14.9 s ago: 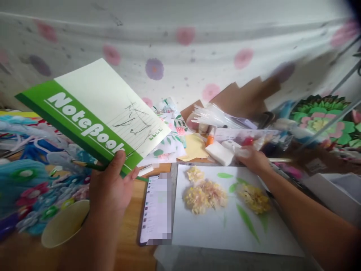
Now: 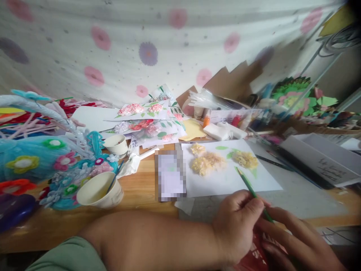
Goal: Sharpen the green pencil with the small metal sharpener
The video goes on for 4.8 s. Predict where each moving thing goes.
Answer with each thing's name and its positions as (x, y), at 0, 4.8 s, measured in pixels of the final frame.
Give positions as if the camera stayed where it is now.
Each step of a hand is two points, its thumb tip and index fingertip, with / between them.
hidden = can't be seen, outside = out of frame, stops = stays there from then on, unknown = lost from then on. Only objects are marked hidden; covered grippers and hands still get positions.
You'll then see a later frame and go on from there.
right hand: (272, 245)/(252, 221) (294, 196)/(284, 180)

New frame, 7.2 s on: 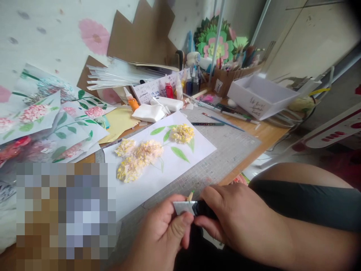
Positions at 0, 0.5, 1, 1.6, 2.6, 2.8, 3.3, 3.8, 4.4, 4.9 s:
green pencil: (190, 199) (190, 196) (189, 200) (191, 200) (193, 201) (193, 204) (189, 209) (191, 200) (192, 205) (187, 207)
left hand: (192, 209)/(192, 222) (190, 207)/(192, 203) (190, 207)/(189, 227) (192, 209)/(182, 241) (191, 211)/(182, 237) (193, 214)/(187, 237) (192, 215)/(187, 238) (191, 210)/(185, 240) (194, 213)/(186, 242) (195, 212)/(187, 242)
right hand: (195, 219)/(208, 209) (195, 220)/(203, 208) (196, 218)/(208, 208) (196, 220)/(207, 210) (197, 222)/(206, 212) (196, 225)/(208, 215) (196, 225)/(211, 214) (195, 221)/(208, 211) (198, 222)/(209, 214) (200, 223)/(212, 215)

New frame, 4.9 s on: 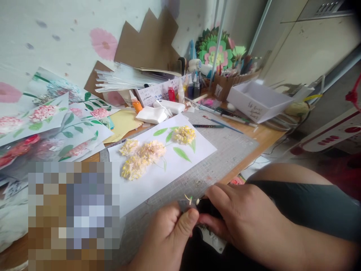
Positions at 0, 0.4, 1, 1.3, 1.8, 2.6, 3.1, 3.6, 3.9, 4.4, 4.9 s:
green pencil: (190, 202) (196, 209) (206, 220) (203, 221) (203, 218) (202, 215) (204, 219) (204, 228) (204, 224) (205, 218) (206, 225)
black-handled utility knife: (202, 206) (210, 220) (214, 232) (214, 229) (212, 228) (212, 227) (212, 231) (214, 232) (213, 228) (213, 228) (214, 234)
right hand: (202, 217)/(213, 210) (206, 233)/(211, 218) (210, 246)/(221, 234) (210, 241)/(222, 231) (207, 241)/(217, 227) (208, 240)/(216, 226) (206, 245)/(220, 233) (209, 244)/(223, 236) (209, 241)/(219, 228) (207, 245)/(215, 224) (208, 250)/(224, 238)

